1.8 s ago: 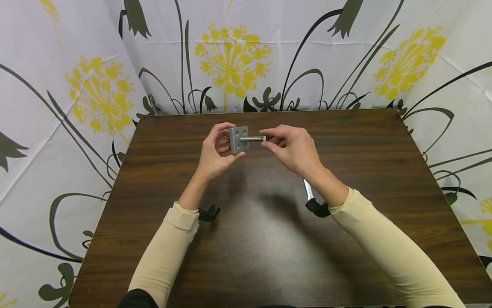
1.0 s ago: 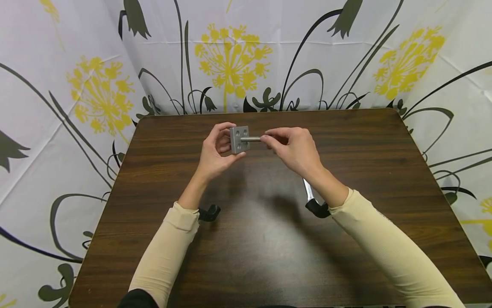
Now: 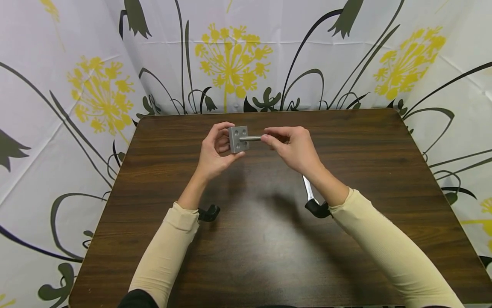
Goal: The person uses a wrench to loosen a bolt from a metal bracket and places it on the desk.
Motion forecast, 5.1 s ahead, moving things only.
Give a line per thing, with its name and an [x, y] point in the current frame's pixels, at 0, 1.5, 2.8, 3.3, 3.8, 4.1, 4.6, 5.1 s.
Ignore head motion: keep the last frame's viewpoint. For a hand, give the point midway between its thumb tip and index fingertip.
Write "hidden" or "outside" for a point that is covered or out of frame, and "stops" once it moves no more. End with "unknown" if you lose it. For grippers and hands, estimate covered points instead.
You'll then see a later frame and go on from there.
steel hex bolt: [254, 138] [255, 139] [255, 141] [255, 142] [263, 131] [271, 122] [283, 121] [293, 132]
right hand: [253, 136] [254, 139] [256, 144] [255, 145] [261, 137] [267, 131] [276, 131] [284, 142]

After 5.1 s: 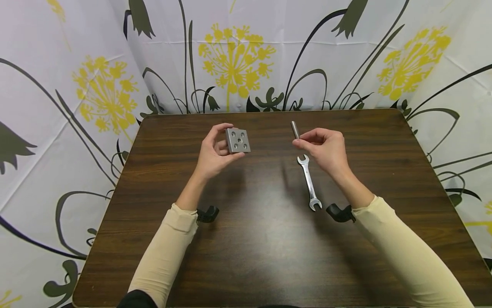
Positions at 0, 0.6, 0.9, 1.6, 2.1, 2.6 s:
square metal bracket with five holes: [238, 140] [244, 156] [246, 163] [249, 171] [249, 173] hidden
steel hex bolt: [296, 132] [288, 153] [285, 162] [283, 172] [283, 173] hidden
left hand: [228, 142] [234, 157] [236, 164] [240, 172] [240, 172] unknown
right hand: [286, 141] [278, 162] [275, 171] [274, 180] [273, 182] unknown

